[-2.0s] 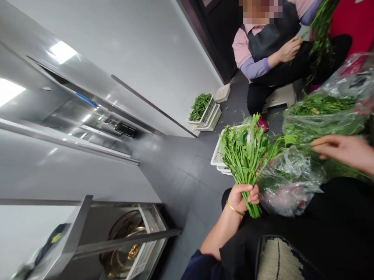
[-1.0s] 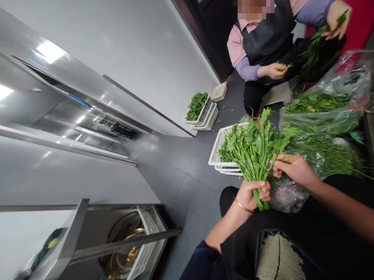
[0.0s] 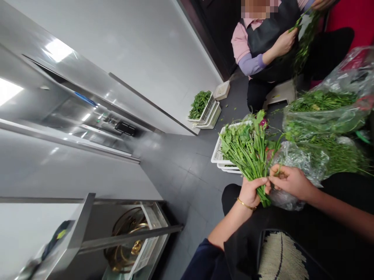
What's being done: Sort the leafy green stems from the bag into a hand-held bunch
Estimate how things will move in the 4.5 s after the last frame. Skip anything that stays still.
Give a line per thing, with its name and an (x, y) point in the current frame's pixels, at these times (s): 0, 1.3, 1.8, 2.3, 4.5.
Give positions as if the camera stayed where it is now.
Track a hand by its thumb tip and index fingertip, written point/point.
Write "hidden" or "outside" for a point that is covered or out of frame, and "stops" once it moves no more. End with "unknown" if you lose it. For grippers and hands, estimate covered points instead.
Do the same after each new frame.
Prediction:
bunch of leafy green stems: (249, 154) (238, 158) (239, 158) (235, 162) (229, 164)
left hand: (269, 180)/(267, 185) (250, 182)/(250, 182) (244, 190)/(251, 180) (237, 194)/(247, 185) (235, 200)/(244, 188)

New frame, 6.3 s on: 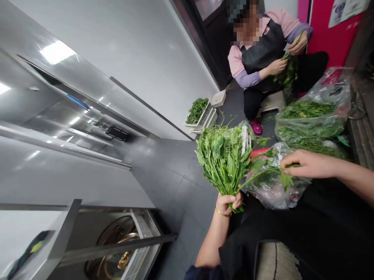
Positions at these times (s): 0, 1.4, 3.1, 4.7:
bunch of leafy green stems: (225, 163) (224, 167) (226, 172) (227, 169)
left hand: (234, 199)/(240, 190) (231, 207)/(239, 199) (230, 199)/(241, 193) (243, 202)/(251, 189)
right hand: (283, 174)/(292, 176) (281, 156)/(278, 158) (240, 179)/(244, 177) (266, 165)/(277, 171)

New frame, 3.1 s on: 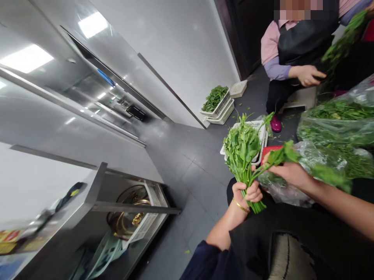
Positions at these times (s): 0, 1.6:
left hand: (245, 186)/(257, 182) (260, 190)/(269, 180)
right hand: (261, 167)/(264, 167) (291, 159)/(300, 168)

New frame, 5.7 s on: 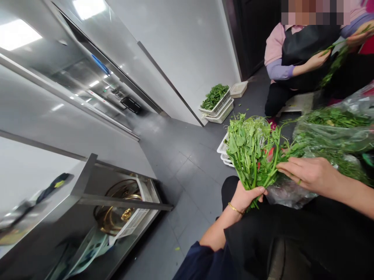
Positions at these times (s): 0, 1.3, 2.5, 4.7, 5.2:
bunch of leafy green stems: (251, 159) (251, 158) (245, 165) (241, 158) (246, 164)
left hand: (267, 189)/(264, 192) (271, 188)/(264, 189) (250, 191)/(254, 192) (254, 188)/(252, 190) (258, 190)/(260, 188)

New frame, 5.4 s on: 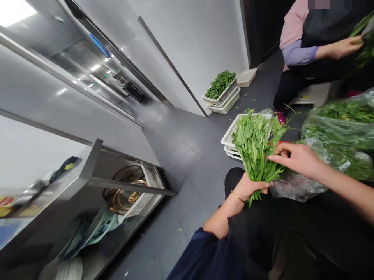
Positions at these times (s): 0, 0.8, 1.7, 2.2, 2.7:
right hand: (270, 157)/(280, 160) (283, 168)/(278, 164) (274, 182)/(276, 182) unknown

